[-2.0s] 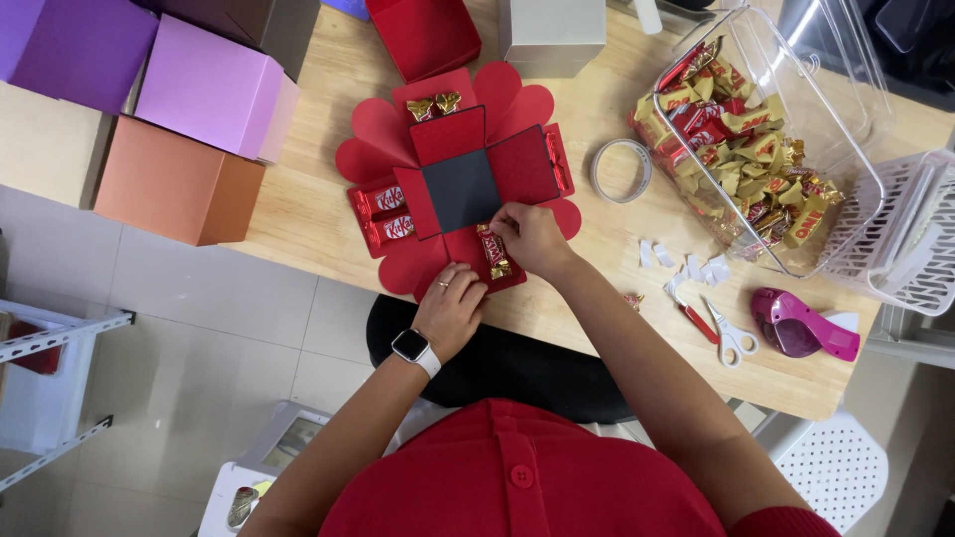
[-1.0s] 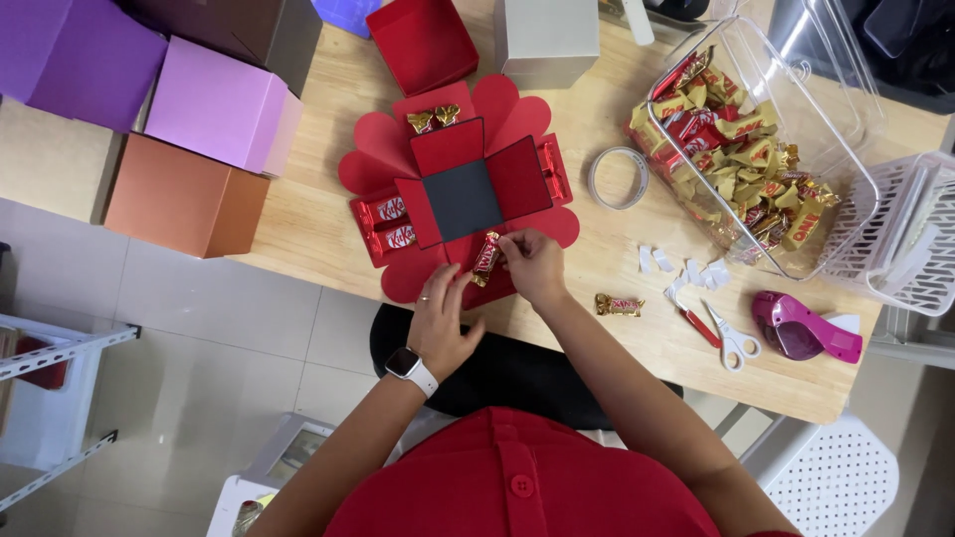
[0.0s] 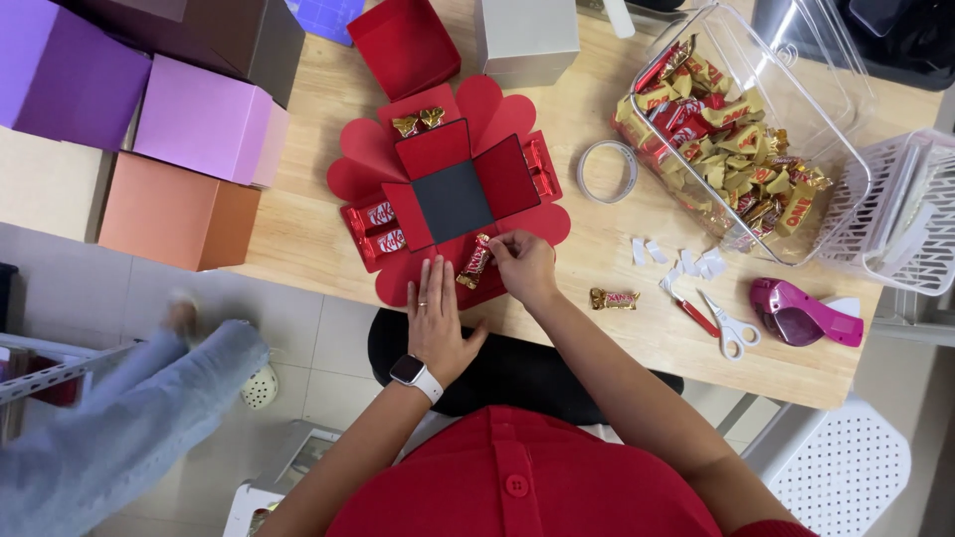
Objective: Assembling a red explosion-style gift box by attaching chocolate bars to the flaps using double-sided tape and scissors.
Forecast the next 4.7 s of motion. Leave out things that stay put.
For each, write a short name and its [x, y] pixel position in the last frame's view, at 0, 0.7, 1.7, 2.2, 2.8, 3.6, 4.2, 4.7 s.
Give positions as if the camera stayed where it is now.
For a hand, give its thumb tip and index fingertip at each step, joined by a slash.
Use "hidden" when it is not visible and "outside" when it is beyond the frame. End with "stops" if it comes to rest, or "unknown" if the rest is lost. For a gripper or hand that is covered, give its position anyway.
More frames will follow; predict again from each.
red explosion gift box: [451, 201] [451, 199] [458, 205] [458, 205] [458, 205] [458, 205] [460, 206] [511, 275]
gold mini Twix bar: [613, 300] [613, 300] [617, 287] [584, 255] [505, 260] [501, 262] [541, 257] [533, 270]
left hand: [482, 327]/[450, 262] [505, 322]/[487, 254] [443, 262]/[401, 218] [450, 232]/[438, 193] [488, 261]/[484, 247] [475, 266]/[475, 248] [424, 159]/[413, 159] [426, 271]/[434, 274]
right hand: [493, 242]/[491, 242] [490, 242]/[489, 239] [615, 305]/[623, 286] [585, 268]/[588, 254] [524, 249]/[517, 260] [521, 250]/[515, 252] [565, 251]/[557, 253] [560, 269]/[552, 271]

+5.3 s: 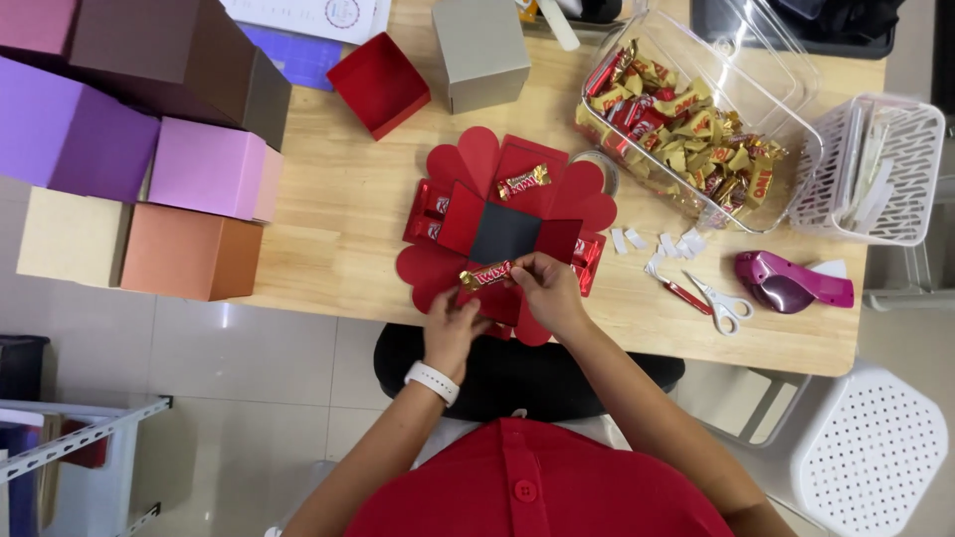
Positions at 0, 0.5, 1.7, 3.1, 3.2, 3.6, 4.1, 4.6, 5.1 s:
gold mini Twix bar: [486, 274] [497, 294] [497, 288] [500, 257] stops
gold mini Twix bar: [500, 330] hidden hidden [502, 295] [502, 296] [502, 295] [502, 294] [554, 302] [607, 310]
left hand: [478, 297]/[461, 284] [485, 321]/[476, 275] [492, 289]/[475, 276] [475, 312]/[488, 268] [471, 312]/[487, 269] [473, 312]/[484, 280] [475, 312]/[483, 277] [484, 316]/[491, 270] [492, 302]/[482, 279]
right hand: [513, 267]/[509, 267] [516, 294]/[513, 292] [510, 289]/[525, 295] [487, 314]/[510, 279] [486, 310]/[507, 283] [492, 302]/[508, 280] [491, 299]/[505, 281] [502, 319]/[504, 305] [609, 279]/[623, 292]

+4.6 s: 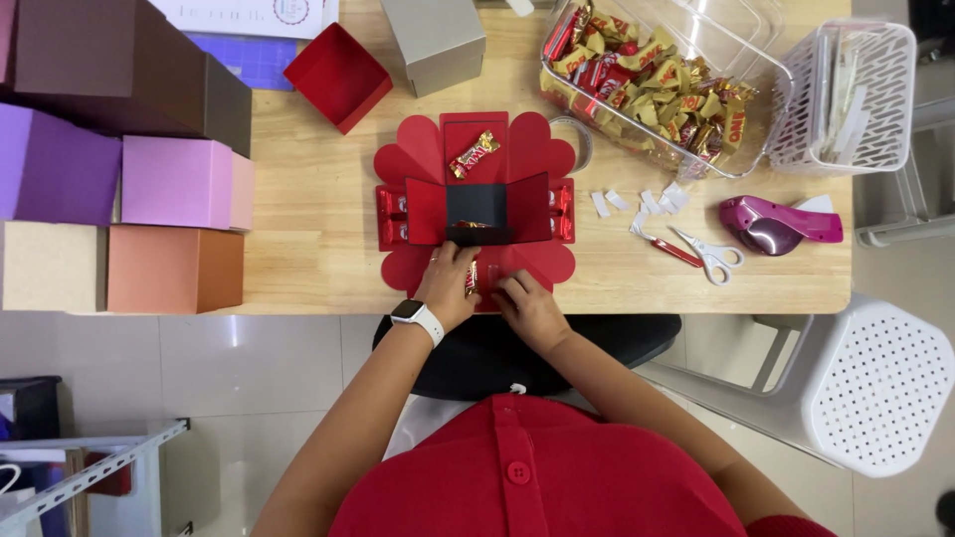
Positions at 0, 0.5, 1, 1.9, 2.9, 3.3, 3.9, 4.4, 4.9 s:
gold mini Twix bar: [543, 274] [598, 276] [575, 288] stops
gold mini Twix bar: [470, 277] [469, 273] [475, 267] [471, 274] [452, 312] hidden hidden hidden hidden
left hand: [476, 297]/[478, 251] [483, 282]/[470, 260] [480, 269]/[469, 258] [475, 272]/[469, 269] [437, 304]/[447, 289] [481, 301]/[476, 255] [480, 305]/[476, 261] [480, 306]/[477, 259] [483, 303]/[484, 258]
right hand: [495, 297]/[496, 284] [597, 245]/[613, 256] [528, 277]/[522, 271] [507, 284]/[495, 273] [512, 273]/[495, 258] [500, 280]/[498, 272] [501, 267]/[491, 263] [505, 268]/[501, 264] [517, 282]/[494, 277]

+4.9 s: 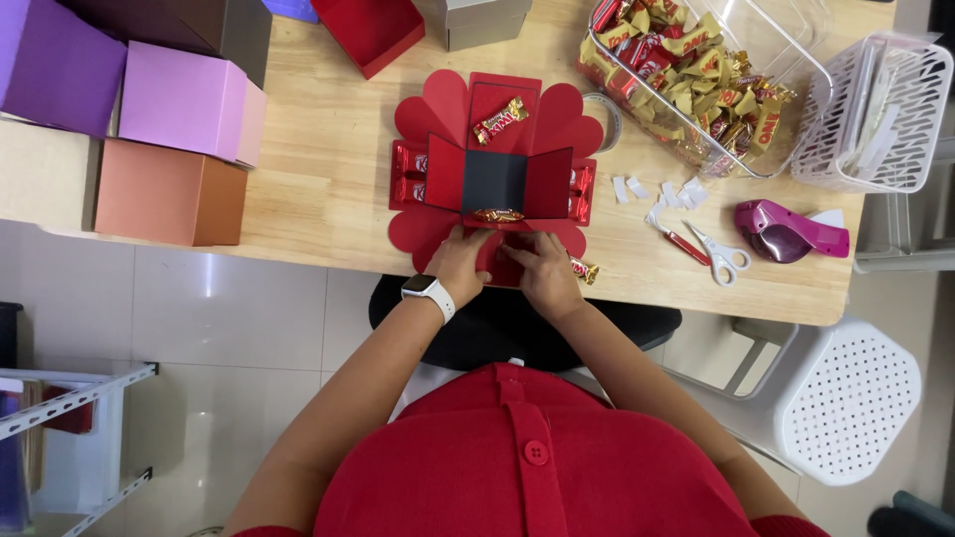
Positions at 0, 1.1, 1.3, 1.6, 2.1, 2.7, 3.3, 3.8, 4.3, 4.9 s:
right hand: [527, 258]/[504, 250] [523, 269]/[510, 256] [522, 269]/[514, 252] [522, 274]/[511, 265] [521, 280]/[510, 269] [518, 282]/[513, 276] [519, 282]/[507, 267] [518, 285]/[508, 277] stops

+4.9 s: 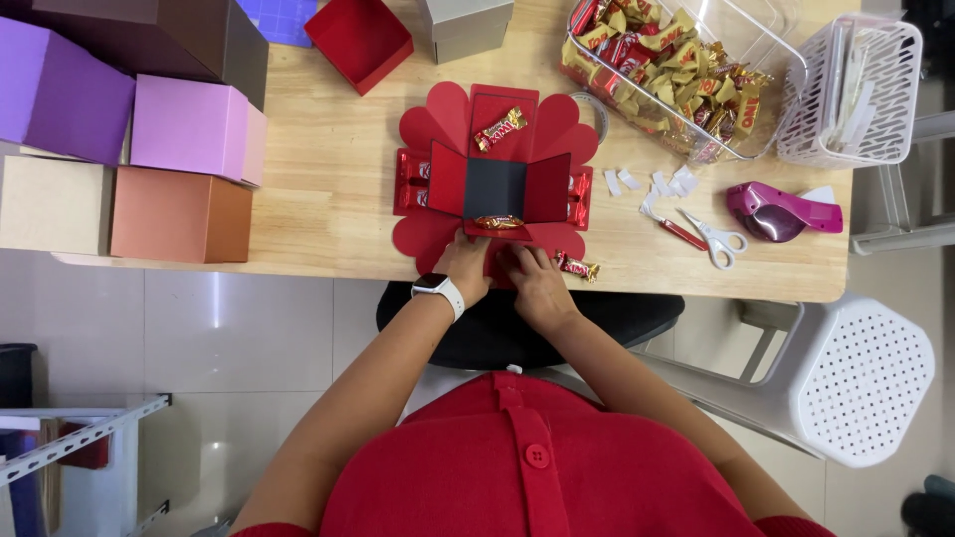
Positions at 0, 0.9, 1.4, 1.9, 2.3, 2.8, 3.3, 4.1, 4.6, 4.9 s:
gold mini Twix bar: hidden hidden hidden hidden hidden [469, 300] [511, 291] [542, 267] [544, 265] [555, 244]
left hand: [490, 279]/[489, 238] [493, 284]/[488, 241] [495, 284]/[488, 239] [489, 281]/[487, 241] [492, 284]/[493, 231] [476, 277]/[484, 269] [521, 297]/[525, 250] [547, 279]/[538, 228] [548, 268]/[549, 232] [541, 250]/[539, 254]
right hand: [521, 285]/[512, 279] [535, 277]/[504, 260] [522, 284]/[513, 283] [512, 274]/[506, 267] [510, 242]/[510, 238] [650, 237]/[647, 235] [657, 250]/[648, 214] [553, 264]/[558, 246] [551, 248]/[553, 247] [576, 229]/[576, 232]

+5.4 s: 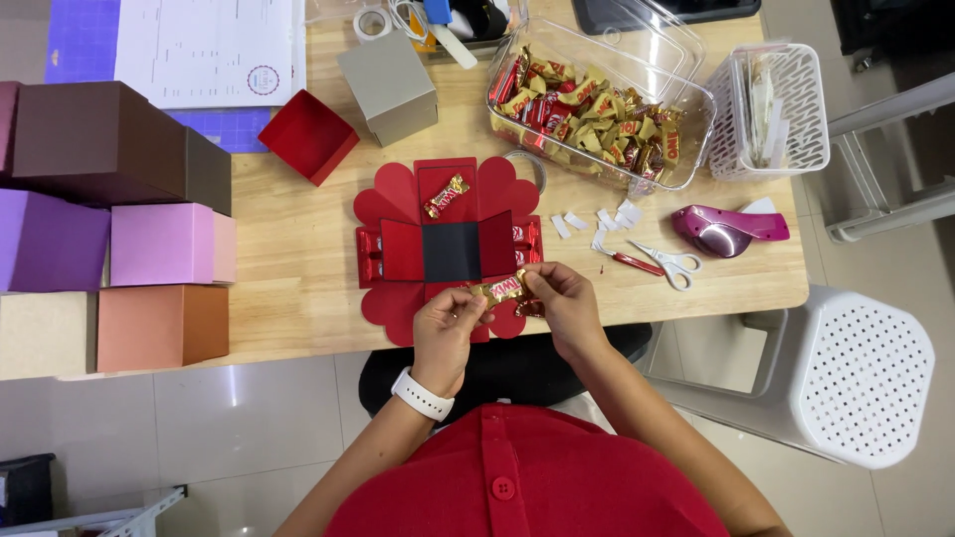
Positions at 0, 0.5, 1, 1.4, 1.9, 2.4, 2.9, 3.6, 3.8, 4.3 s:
gold mini Twix bar: [504, 288] [493, 284] [495, 287] [491, 289] [485, 278] [466, 288] [473, 294] stops
left hand: [483, 297]/[482, 302] [486, 298]/[486, 305] [486, 302]/[486, 308] [484, 303]/[483, 309] [475, 290]/[472, 293] [453, 277]/[459, 288] [460, 268]/[468, 281] [467, 268]/[472, 277] stops
right hand: [526, 274]/[521, 272] [494, 296]/[506, 280] [492, 301]/[503, 283] [495, 297]/[503, 284] [484, 296]/[504, 278] [470, 301]/[458, 272] [482, 293]/[473, 283] [482, 291]/[475, 272] [482, 295]/[475, 285] [491, 298]/[480, 293]

